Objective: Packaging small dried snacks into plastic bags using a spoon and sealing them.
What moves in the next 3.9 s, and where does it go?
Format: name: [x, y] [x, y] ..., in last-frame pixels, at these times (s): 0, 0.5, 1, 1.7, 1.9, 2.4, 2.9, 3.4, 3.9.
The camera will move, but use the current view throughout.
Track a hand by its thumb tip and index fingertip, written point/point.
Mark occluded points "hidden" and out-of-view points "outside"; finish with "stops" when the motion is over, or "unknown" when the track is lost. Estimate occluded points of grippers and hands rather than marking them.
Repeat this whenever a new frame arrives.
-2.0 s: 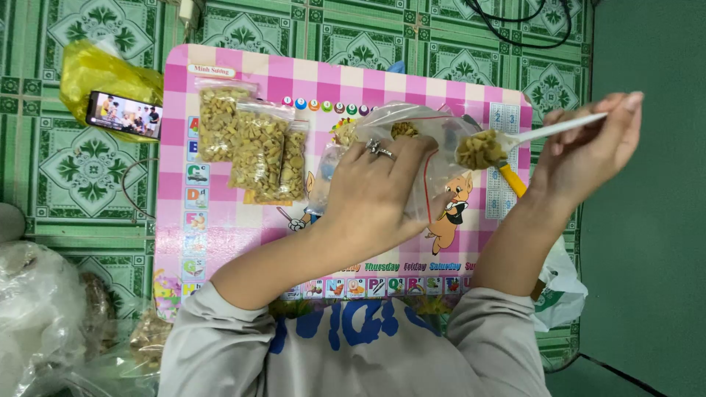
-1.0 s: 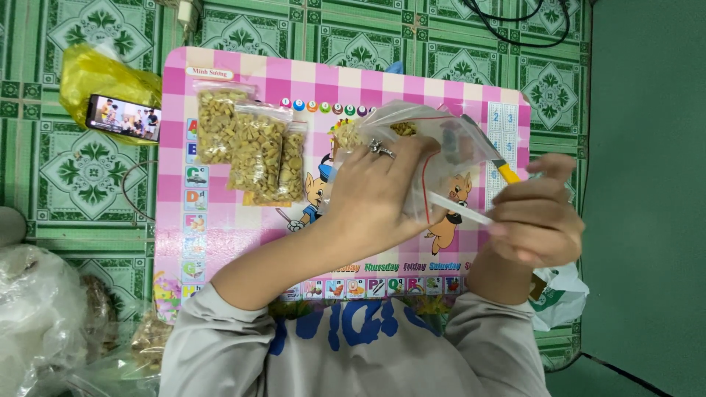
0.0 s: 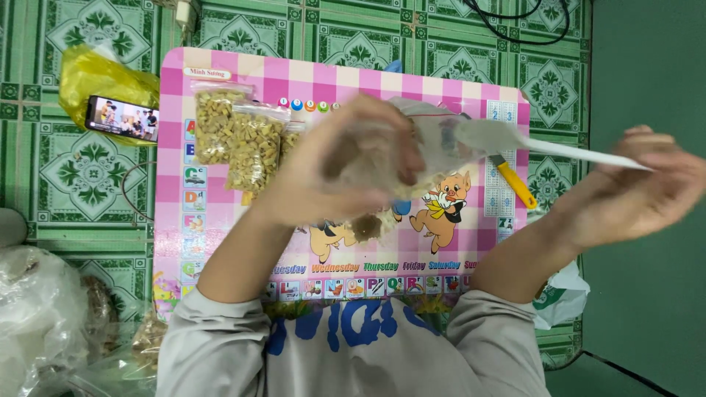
white plastic spoon: [552, 148] [436, 137] [426, 138] [388, 225] [384, 246] [418, 255] [420, 252] [446, 249] [451, 241]
small clear zip bag: [362, 168] [316, 139] [290, 130] [321, 192] [319, 210] [340, 271] [267, 183] [315, 201] [273, 189]
large zip bag of dried snacks: [430, 138] [420, 146] [405, 140] [366, 185] [364, 202] [386, 230] [378, 236] [388, 240] [406, 229]
left hand: [393, 207]/[405, 127] [354, 171]/[357, 86] [330, 161]/[321, 74] [341, 206]/[333, 160] [338, 222]/[332, 190] [360, 290]/[353, 248] [292, 182]/[237, 138] [390, 241]/[389, 200] [307, 209]/[273, 152]
right hand: [668, 164]/[652, 164] [479, 122]/[467, 115] [457, 126]/[455, 123] [402, 272]/[400, 271] [395, 296]/[400, 285] [439, 298]/[447, 296] [454, 285]/[461, 280] [481, 277]/[484, 265] [496, 263]/[495, 255]

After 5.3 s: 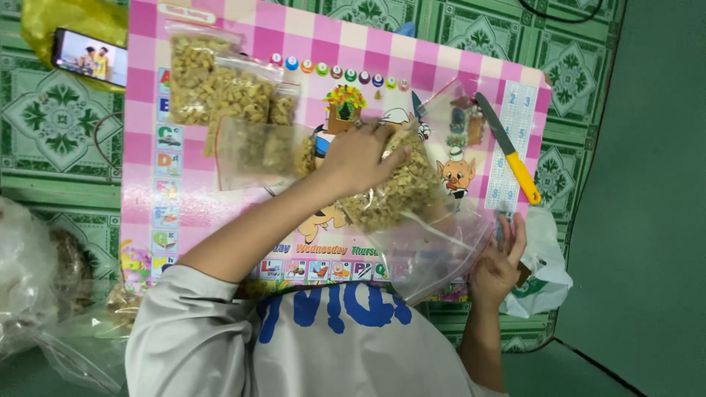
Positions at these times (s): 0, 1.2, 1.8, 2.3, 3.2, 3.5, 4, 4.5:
white plastic spoon: [450, 239] [451, 193] [458, 173] [449, 168] [412, 159] [404, 163] [426, 169] [425, 179]
small clear zip bag: [265, 154] [265, 154] [265, 154] [265, 154] [265, 154] [265, 154] [265, 154] [284, 147]
large zip bag of dried snacks: [410, 207] [408, 132] [404, 130] [399, 126] [377, 112] [378, 109] [379, 118] [379, 118]
left hand: [406, 152]/[388, 137] [411, 127]/[402, 82] [325, 240]/[307, 230] [404, 209]/[397, 202] [372, 193]/[366, 192] [368, 192]/[365, 193] [346, 189]/[325, 175] [288, 176]/[240, 75]
right hand: [482, 242]/[518, 217] [483, 217]/[485, 214] [486, 190]/[473, 198] [485, 183]/[466, 194] [443, 179]/[430, 179] [425, 181]/[416, 181] [454, 184]/[442, 188] [461, 198]/[452, 212]

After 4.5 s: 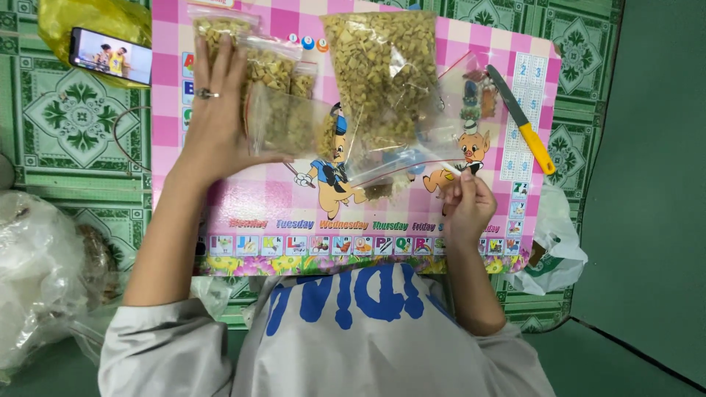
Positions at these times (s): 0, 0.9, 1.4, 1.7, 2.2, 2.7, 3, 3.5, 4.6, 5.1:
white plastic spoon: [432, 156] [414, 155] [413, 154] [418, 159] [427, 169] [434, 174] [431, 174] [430, 172] [433, 177] [442, 181]
small clear zip bag: [291, 124] [334, 130] [327, 169] [383, 238] [368, 219] [367, 217] [364, 221] [373, 220] stops
left hand: [296, 154]/[246, 51] [349, 168]/[327, 81] [369, 201]/[349, 137] [402, 274]/[398, 214] [393, 251]/[380, 186] [397, 247]/[375, 185] [400, 268]/[375, 183] [407, 253]/[381, 191] [407, 251]/[377, 188] [404, 249]/[375, 187]
right hand: [469, 172]/[460, 187] [452, 174]/[441, 173] [452, 173]/[441, 173] [458, 175]/[445, 176] [467, 183]/[455, 188] [482, 189]/[470, 196] [478, 187]/[464, 193] [478, 187]/[465, 193] [487, 192]/[472, 197] [497, 193]/[485, 204]

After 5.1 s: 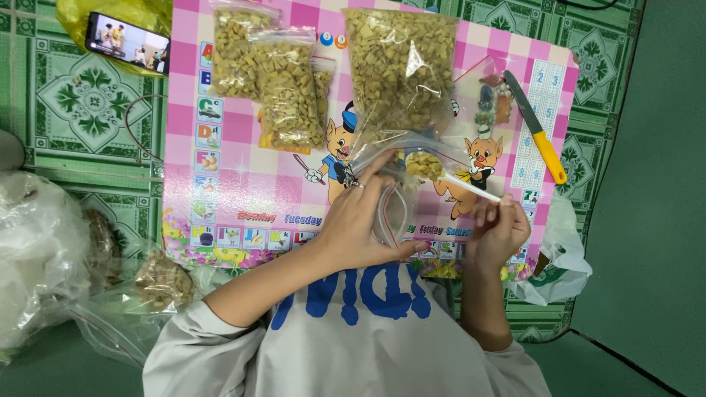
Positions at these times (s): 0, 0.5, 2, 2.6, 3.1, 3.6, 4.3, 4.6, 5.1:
white plastic spoon: [457, 182] [482, 221] [439, 179] [415, 151] [419, 141] [420, 111] [430, 149] [450, 144] [426, 147]
small clear zip bag: [390, 214] [399, 216] [337, 178] [358, 189] [365, 193] [372, 195] [371, 200] [377, 204] [382, 207]
left hand: [424, 247]/[397, 184] [430, 242]/[397, 185] [373, 195]/[351, 151] [390, 210]/[373, 167] [395, 220]/[380, 176] [400, 217]/[391, 175] [399, 224]/[388, 179] [406, 228]/[395, 182] [409, 234]/[395, 188]
right hand: [512, 197]/[499, 207] [548, 227]/[541, 247] [467, 204]/[465, 201] [445, 177]/[443, 164] [430, 193]/[421, 179] [431, 158]/[423, 155] [467, 192]/[457, 179] [466, 179]/[458, 167] [463, 161]/[443, 164]

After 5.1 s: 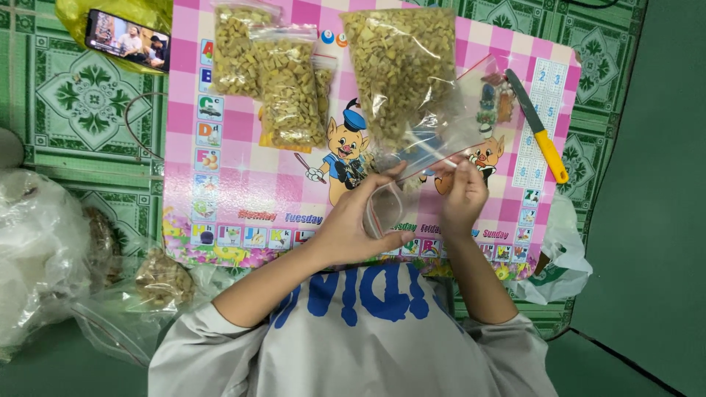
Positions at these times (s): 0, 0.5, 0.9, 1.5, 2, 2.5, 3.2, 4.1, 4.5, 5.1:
white plastic spoon: [428, 148] [432, 148] [441, 158] [450, 171] [460, 180] [466, 194] [451, 256] [446, 131] [444, 138] [424, 138]
small clear zip bag: [385, 211] [372, 206] [393, 237] [399, 207] [405, 200] [408, 198] [406, 241] [367, 189] [374, 192] [381, 193]
left hand: [412, 238]/[399, 191] [403, 232]/[389, 184] [412, 270]/[403, 213] [414, 229]/[391, 180] [415, 219]/[387, 172] [428, 214]/[391, 169] [423, 253]/[415, 216] [403, 209]/[379, 161] [406, 214]/[385, 166] [412, 215]/[386, 170]
right hand: [465, 162]/[446, 166] [473, 165]/[454, 163] [494, 176]/[473, 169] [506, 188]/[483, 179] [521, 196]/[497, 189] [535, 207]/[512, 204] [536, 311]/[506, 294] [467, 170]/[457, 158] [481, 173]/[467, 160] [465, 153]/[447, 148]

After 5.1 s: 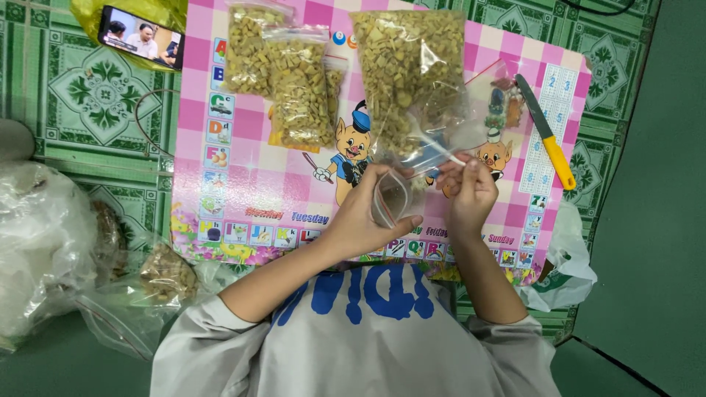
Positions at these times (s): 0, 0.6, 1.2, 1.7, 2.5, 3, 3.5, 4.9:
white plastic spoon: [435, 144] [458, 144] [455, 149] [435, 154] [423, 153] [436, 156] [455, 172] [435, 254]
small clear zip bag: [392, 198] [371, 174] [366, 175] [369, 177] [365, 173] [363, 179] [410, 244] [424, 248]
left hand: [422, 220]/[397, 176] [404, 193]/[385, 154] [398, 194]/[383, 156] [400, 196]/[386, 159] [396, 190]/[385, 155] [394, 196]/[381, 159] [421, 272]/[420, 218] [435, 261]/[434, 215]
right hand: [475, 161]/[457, 155] [479, 184]/[478, 167] [476, 187]/[472, 175] [468, 177]/[449, 169] [462, 170]/[441, 174] [486, 176]/[466, 173] [513, 193]/[491, 188] [457, 295]/[453, 275]

